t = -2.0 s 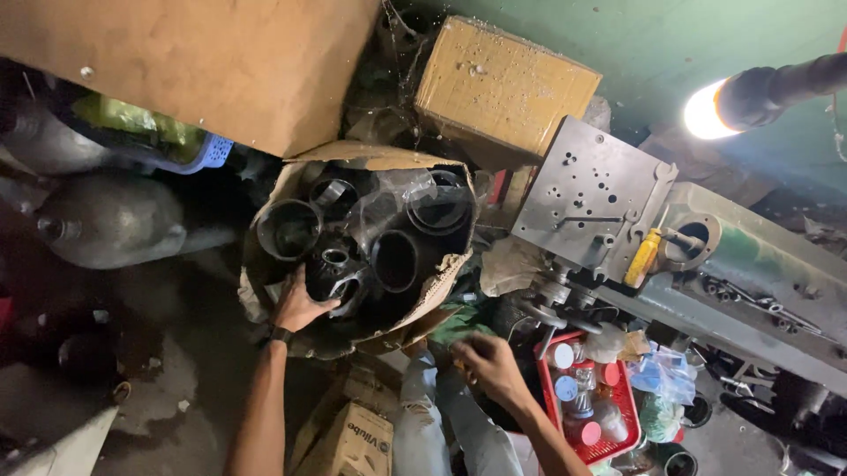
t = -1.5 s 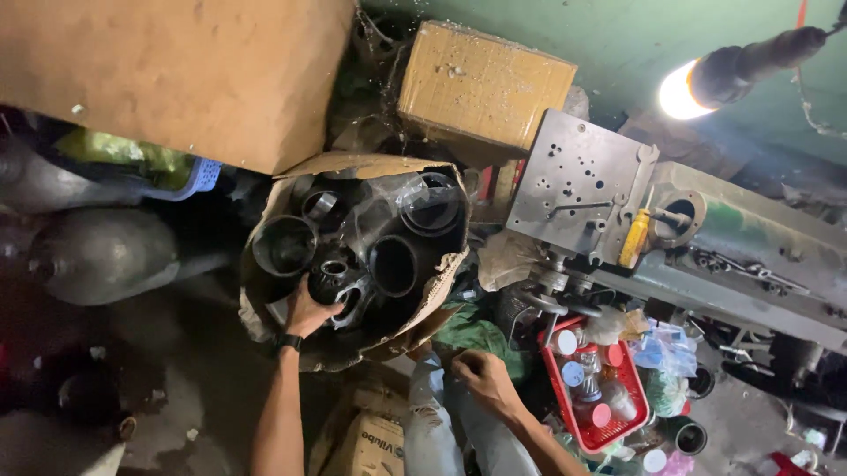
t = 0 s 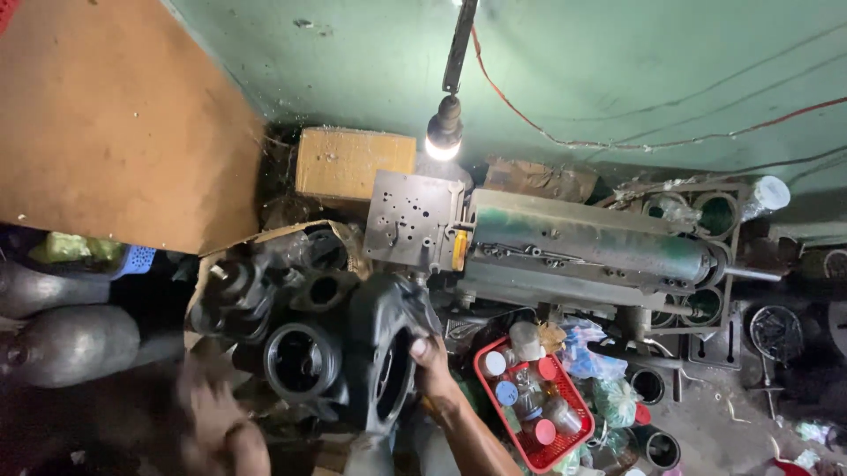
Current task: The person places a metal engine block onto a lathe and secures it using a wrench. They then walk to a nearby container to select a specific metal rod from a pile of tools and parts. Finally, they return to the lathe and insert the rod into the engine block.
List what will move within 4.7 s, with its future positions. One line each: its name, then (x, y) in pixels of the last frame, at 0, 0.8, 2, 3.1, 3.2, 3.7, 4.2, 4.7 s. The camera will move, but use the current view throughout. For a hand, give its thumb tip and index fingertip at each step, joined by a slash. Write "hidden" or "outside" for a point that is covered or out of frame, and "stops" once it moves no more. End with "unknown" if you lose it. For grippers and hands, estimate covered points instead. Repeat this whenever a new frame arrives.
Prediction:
black finned engine block: (347, 352) (324, 203) (344, 185) (352, 201) (354, 204) (361, 211) (359, 200) (357, 204)
right hand: (416, 349)/(403, 320) (385, 242)/(374, 251) (381, 233)/(378, 250) (371, 285)/(374, 276) (373, 299)/(374, 292) (374, 336)/(374, 332) (381, 365)/(380, 367) (398, 291)/(404, 286)

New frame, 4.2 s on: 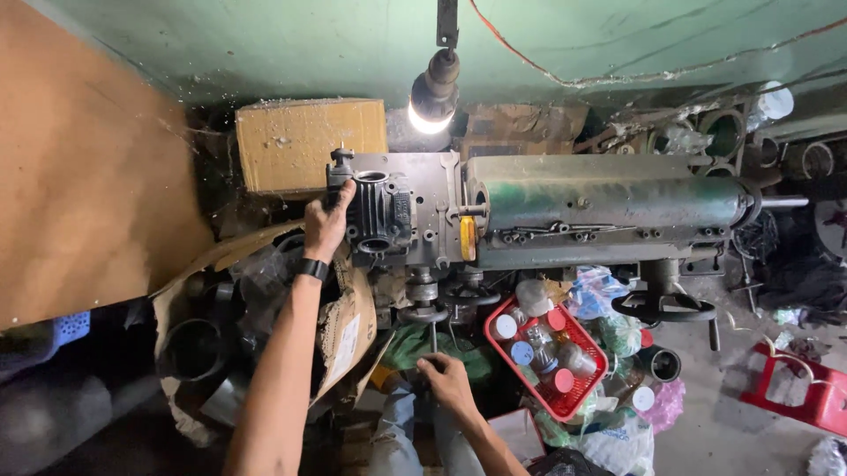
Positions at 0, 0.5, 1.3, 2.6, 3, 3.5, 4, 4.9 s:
black finned engine block: (375, 210) (372, 212) (369, 190) stops
dark steel wrench: (430, 246) (430, 246) (433, 227) (409, 221) stops
small metal nut: hidden hidden hidden hidden (435, 231) (435, 231) (431, 222) (424, 206)
left hand: (351, 188)/(346, 199) (353, 190)/(351, 202) (371, 303)/(363, 291) (386, 275)/(380, 269) (428, 224)/(418, 201) (426, 223)/(417, 203) (354, 211)/(350, 203) (391, 209)/(388, 202)
right hand: (421, 363)/(419, 362) (432, 298)/(437, 289) (434, 223)/(432, 220) (428, 222)/(424, 200) (445, 325)/(439, 312) (437, 359)/(433, 362) (397, 225)/(405, 200) (423, 211)/(430, 197)

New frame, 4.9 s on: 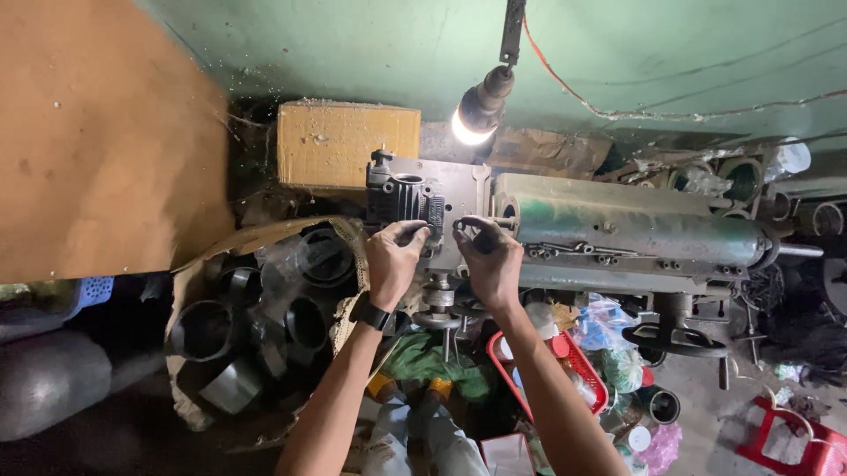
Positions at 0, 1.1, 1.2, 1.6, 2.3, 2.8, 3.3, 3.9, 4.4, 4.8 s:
small metal nut: (458, 229) (442, 234) (439, 233) (442, 227) (438, 243) (436, 254) stops
left hand: (425, 229)/(422, 222) (433, 246)/(424, 224) (433, 245)/(423, 222) (433, 240)/(420, 220) (423, 240)/(412, 226) (428, 277)/(425, 262) (413, 242)/(400, 225) (415, 245)/(403, 224) stops
right hand: (459, 234)/(467, 220) (445, 245)/(451, 228) (440, 241)/(446, 224) (444, 233)/(448, 216) (446, 255)/(453, 248) (447, 271)/(435, 274) (456, 273)/(450, 269) (454, 283)/(450, 280) (451, 265)/(449, 262) (416, 238)/(423, 222)

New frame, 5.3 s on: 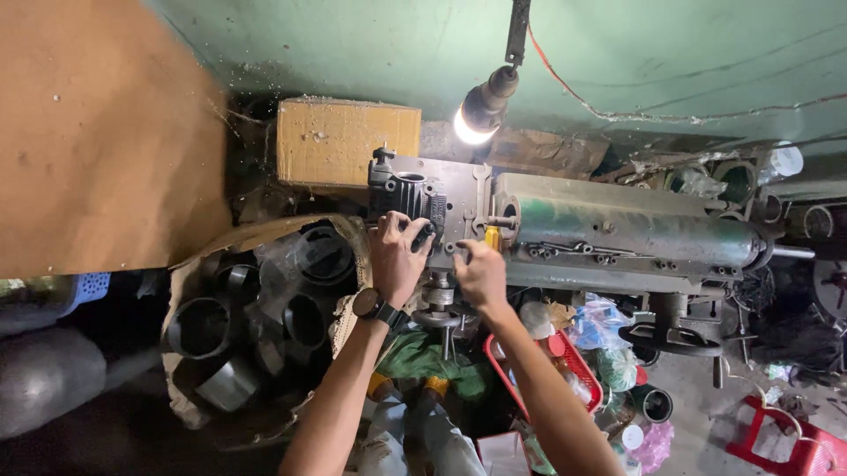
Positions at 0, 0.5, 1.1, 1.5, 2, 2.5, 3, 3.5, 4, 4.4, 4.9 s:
small metal nut: (450, 247) (459, 247) (437, 227) (436, 225) (450, 215) (444, 218) (428, 219) hidden hidden hidden hidden
right hand: (457, 252)/(461, 242) (455, 251)/(464, 247) (440, 226)/(444, 227) (444, 222)/(448, 217) (457, 213)/(457, 211) (451, 221)/(448, 210) (436, 223)/(431, 218) (441, 220)/(441, 212) (431, 223)/(435, 212) (435, 226)/(439, 216) (441, 226)/(448, 220)

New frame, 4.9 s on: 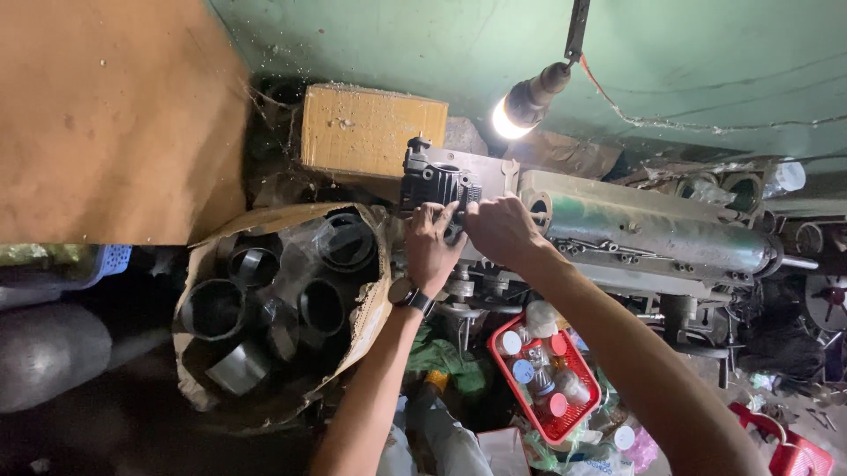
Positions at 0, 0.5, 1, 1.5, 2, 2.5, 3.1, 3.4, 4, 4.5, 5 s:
dark steel wrench: hidden hidden hidden hidden hidden hidden (481, 252) (481, 252) (485, 254) (497, 219) (489, 218)
small metal nut: hidden (475, 224) hidden hidden hidden hidden (444, 227) (444, 227) (444, 227) (451, 221) (459, 214)
left hand: (462, 231)/(453, 206) (448, 223)/(417, 198) (438, 214)/(421, 200) (429, 212)/(412, 199) (409, 217)/(400, 207) (407, 224)/(393, 214) (404, 231)/(387, 218) (456, 243)/(438, 214) (465, 231)/(459, 217) (463, 225)/(452, 210) (463, 222)/(456, 209)
right hand: (470, 219)/(477, 214) (481, 229)/(497, 230) (483, 225)/(483, 223) (465, 212)/(478, 215) (453, 224)/(456, 223) (455, 224)/(454, 211) (480, 203)/(487, 221) (473, 273)/(480, 277) (470, 272)/(481, 278) (512, 237)/(507, 231) (503, 216)/(501, 222)

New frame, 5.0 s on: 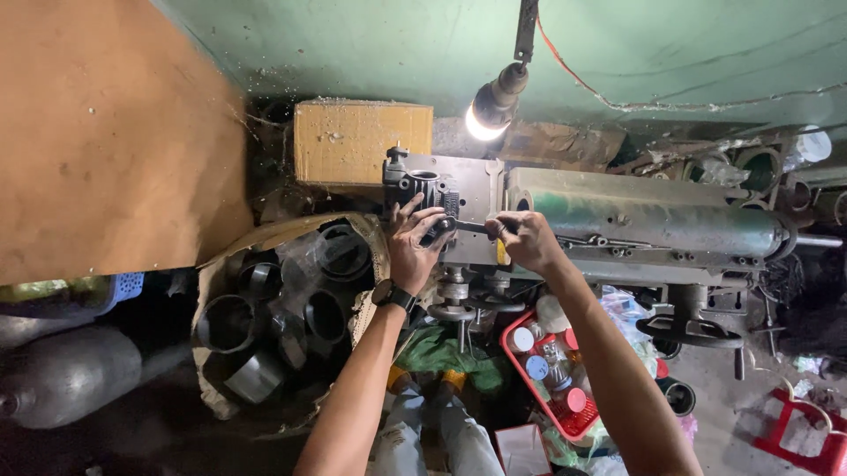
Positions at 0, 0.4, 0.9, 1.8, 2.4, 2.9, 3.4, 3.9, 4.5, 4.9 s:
dark steel wrench: (476, 227) (439, 254) (485, 250) (458, 241) (478, 235) (472, 214) (447, 248) (478, 226) (474, 235) (464, 266)
right hand: (490, 225)/(490, 231) (429, 262)/(419, 276) (490, 273)/(480, 258) (465, 246)/(461, 255) (495, 243)/(484, 237) (483, 209)/(484, 212) (444, 264)/(443, 281) (493, 227)/(486, 226) (479, 234)/(479, 243) (461, 276)/(459, 282)

